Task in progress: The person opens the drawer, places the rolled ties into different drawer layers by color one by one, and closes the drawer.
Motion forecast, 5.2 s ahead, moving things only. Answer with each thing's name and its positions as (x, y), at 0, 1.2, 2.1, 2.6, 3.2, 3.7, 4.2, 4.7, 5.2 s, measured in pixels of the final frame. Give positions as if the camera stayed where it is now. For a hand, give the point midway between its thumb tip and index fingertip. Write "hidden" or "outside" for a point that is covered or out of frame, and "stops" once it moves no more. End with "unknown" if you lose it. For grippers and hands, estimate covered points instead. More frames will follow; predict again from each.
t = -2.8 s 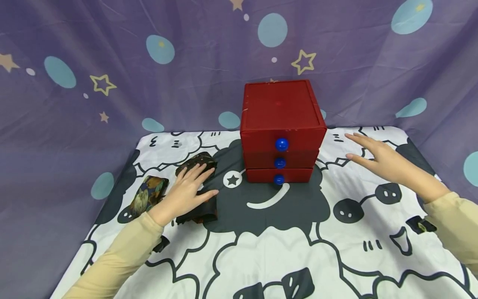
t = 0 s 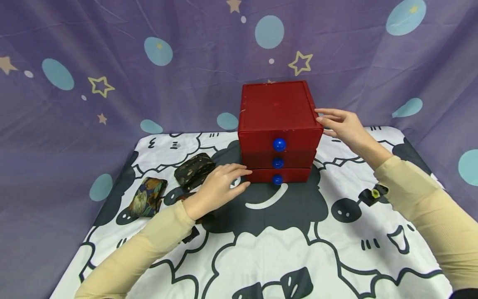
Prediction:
red drawer with blue knob: (280, 140) (280, 140) (281, 141) (281, 141) (281, 143) (281, 146) (282, 149) (283, 153) (282, 156)
left hand: (245, 178) (269, 155) (279, 147) (279, 148) (278, 152) (278, 157) (278, 162) (279, 168) (279, 174)

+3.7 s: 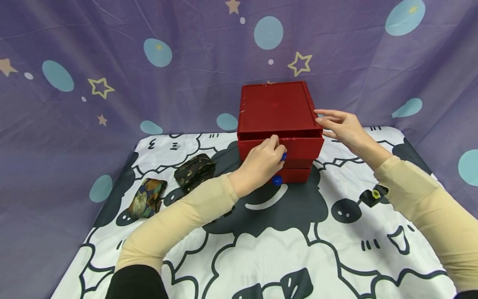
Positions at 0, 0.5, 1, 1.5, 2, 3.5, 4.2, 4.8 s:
red drawer with blue knob: (281, 147) (281, 150) (282, 154) (282, 157) (283, 160) (283, 165) stops
left hand: (277, 158) (277, 163) (278, 169) (278, 175) (279, 180) (282, 192) (267, 198) (238, 206)

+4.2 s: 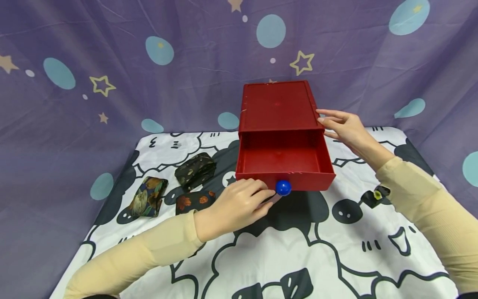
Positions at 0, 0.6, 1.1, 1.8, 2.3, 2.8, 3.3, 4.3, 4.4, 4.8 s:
left hand: (268, 198) (239, 205) (220, 203) (205, 198) (198, 196) (198, 195) (200, 195) (200, 200) stops

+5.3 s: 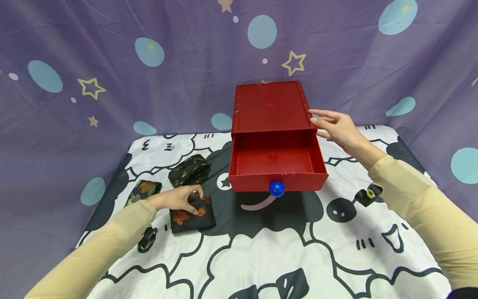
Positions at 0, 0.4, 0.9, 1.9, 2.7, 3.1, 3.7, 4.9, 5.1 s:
dark rolled tie with orange flowers: (193, 215) (192, 217) (193, 215) (192, 198) (190, 176) (195, 165) (219, 154) (252, 154) (254, 153)
left hand: (195, 206) (195, 207) (196, 203) (197, 183) (193, 157) (197, 145) (219, 133) (251, 139) (251, 141)

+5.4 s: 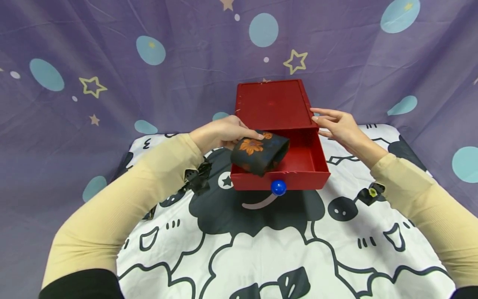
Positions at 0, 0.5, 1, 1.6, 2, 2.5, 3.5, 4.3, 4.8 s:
dark rolled tie with orange flowers: (260, 152) (269, 151) (271, 150) (272, 154) (273, 155) (274, 155) (269, 152) stops
left hand: (254, 142) (261, 141) (261, 141) (258, 141) (261, 147) (261, 148) (261, 155) (273, 185) (276, 194)

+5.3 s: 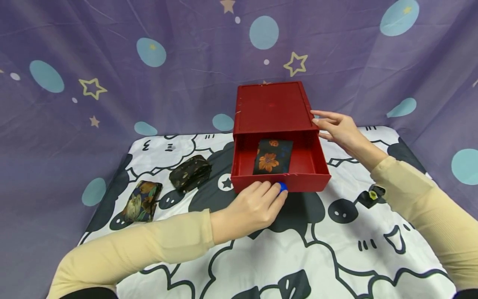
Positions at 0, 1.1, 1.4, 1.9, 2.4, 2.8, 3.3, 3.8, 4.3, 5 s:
red drawer with blue knob: (281, 174) (281, 171) (282, 168) (282, 166) (281, 160) (279, 154) (278, 148) (277, 144) stops
left hand: (278, 194) (279, 190) (279, 187) (280, 185) (279, 176) (277, 168) (275, 159) (273, 153) stops

